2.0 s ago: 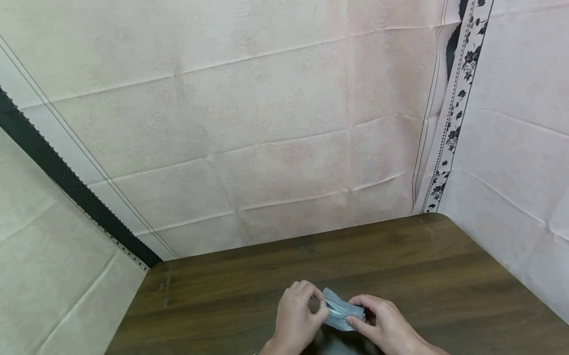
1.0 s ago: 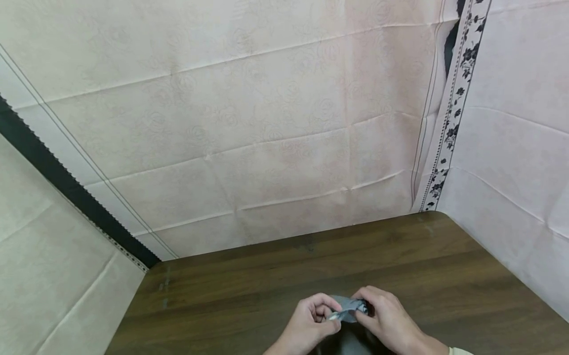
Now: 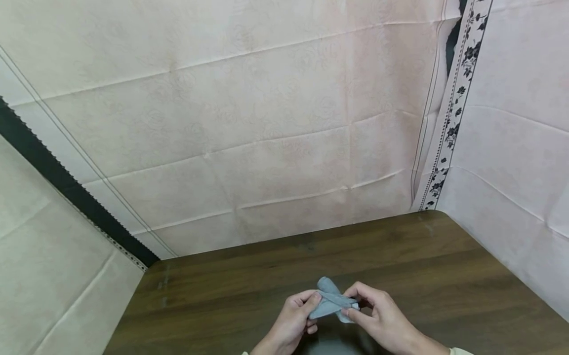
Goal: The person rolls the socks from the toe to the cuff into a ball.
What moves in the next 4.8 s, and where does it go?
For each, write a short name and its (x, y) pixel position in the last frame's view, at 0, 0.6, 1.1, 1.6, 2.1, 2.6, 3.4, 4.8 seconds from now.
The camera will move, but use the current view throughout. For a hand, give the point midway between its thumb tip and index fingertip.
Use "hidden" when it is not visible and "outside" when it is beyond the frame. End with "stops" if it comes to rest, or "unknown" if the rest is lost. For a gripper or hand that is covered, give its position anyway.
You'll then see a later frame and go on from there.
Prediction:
light blue sock: (333, 301) (330, 306) (328, 318) (329, 314) (332, 311) (334, 309) (334, 293) (334, 291)
right hand: (340, 307) (339, 314) (336, 324) (337, 319) (341, 315) (343, 311) (350, 298) (345, 299)

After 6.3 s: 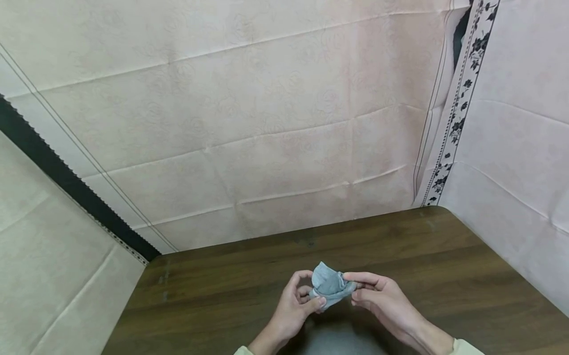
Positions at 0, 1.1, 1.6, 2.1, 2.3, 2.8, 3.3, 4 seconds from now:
light blue sock: (332, 287) (333, 300) (334, 301) (331, 295) (328, 295) (326, 299) (330, 310) (327, 311)
left hand: (320, 289) (327, 300) (328, 299) (318, 285) (314, 283) (315, 289) (315, 300) (321, 299)

